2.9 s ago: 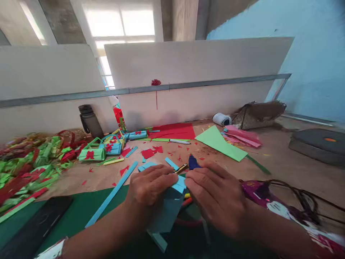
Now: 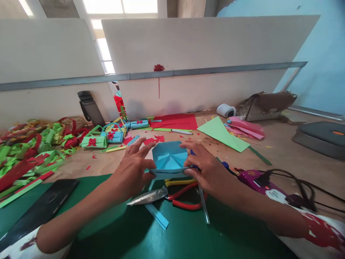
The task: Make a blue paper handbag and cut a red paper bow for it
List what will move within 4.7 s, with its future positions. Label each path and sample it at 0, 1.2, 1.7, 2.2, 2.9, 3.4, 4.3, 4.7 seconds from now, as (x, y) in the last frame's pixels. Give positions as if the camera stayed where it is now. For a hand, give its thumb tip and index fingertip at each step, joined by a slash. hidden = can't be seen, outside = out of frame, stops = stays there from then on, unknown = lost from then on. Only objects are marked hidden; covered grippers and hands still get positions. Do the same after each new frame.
blue folded paper handbag: (169, 160) (169, 160) (170, 160) (171, 158) (170, 157) (171, 156) (164, 179) (163, 175)
right hand: (187, 166)/(187, 173) (188, 162)/(189, 174) (196, 168)/(193, 179) (201, 170)/(193, 177) (199, 171)/(192, 179) (201, 169)/(193, 176) (180, 184)/(183, 186) (181, 184)/(177, 177)

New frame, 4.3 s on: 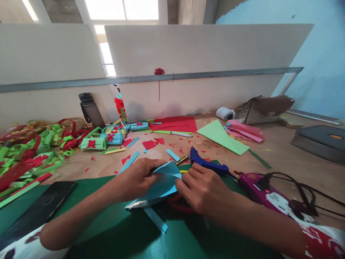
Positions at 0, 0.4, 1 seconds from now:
left hand: (166, 175)/(173, 176) (166, 167)/(164, 177) (160, 153)/(152, 166)
right hand: (180, 187)/(183, 189) (180, 187)/(177, 180) (183, 175)/(179, 161)

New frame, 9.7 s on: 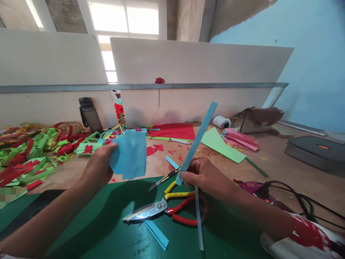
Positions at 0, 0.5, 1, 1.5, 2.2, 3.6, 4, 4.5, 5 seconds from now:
blue folded paper handbag: (129, 154) (164, 203) (173, 220) (174, 217) (172, 217) (175, 218) (173, 212) (175, 215) (175, 216)
long blue paper strip: (197, 142) (256, 132) (219, 142) (217, 143) (222, 142) (232, 147) (237, 149) (228, 144) (197, 146)
left hand: (121, 143)/(122, 143) (163, 173)/(167, 177) (172, 184)/(178, 188) (174, 184)/(178, 191) (180, 187)/(177, 194) (177, 195)/(184, 192) (174, 187)/(180, 192) (177, 195)/(186, 188) (178, 188)/(182, 193)
right hand: (181, 174)/(183, 183) (188, 160)/(186, 164) (181, 171)/(181, 175) (181, 175)/(180, 180) (180, 177)/(180, 184) (180, 182)/(178, 184) (177, 183)/(176, 184) (181, 181)/(180, 185) (177, 181)/(173, 181)

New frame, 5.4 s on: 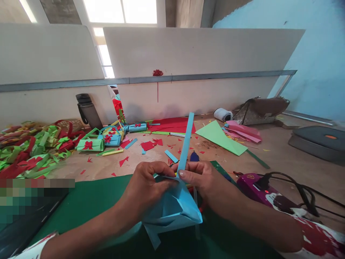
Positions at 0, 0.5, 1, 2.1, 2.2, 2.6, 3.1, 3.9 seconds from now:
long blue paper strip: (187, 144) (177, 152) (156, 155) hidden hidden (136, 169) (136, 166) (130, 174)
left hand: (176, 182)/(178, 183) (174, 182)/(175, 184) (171, 180)/(173, 182) (171, 184)/(175, 189) (169, 182)/(174, 187) (175, 186)/(177, 193) (174, 180)/(175, 191) (167, 178)/(172, 186)
right hand: (175, 173)/(178, 181) (175, 171)/(181, 181) (179, 173)/(179, 184) (180, 180)/(180, 194) (182, 179)/(180, 191) (186, 186)/(179, 194) (183, 186)/(177, 190) (186, 185)/(178, 188)

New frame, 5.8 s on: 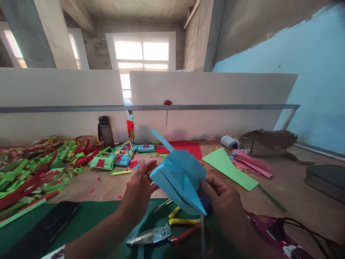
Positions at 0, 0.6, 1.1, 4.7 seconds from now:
blue folded paper handbag: (181, 181) (178, 190) (169, 191) (167, 202)
long blue paper strip: (163, 142) (161, 146) (157, 151) (179, 173)
blue hot glue gun: (205, 204) hidden hidden (201, 213)
left hand: (143, 159)/(156, 162) (160, 178)/(166, 176) (161, 176)/(164, 178) (167, 184)/(176, 191)
right hand: (197, 180)/(197, 189) (192, 183)/(193, 188) (188, 193)/(189, 200) (197, 231)/(190, 194)

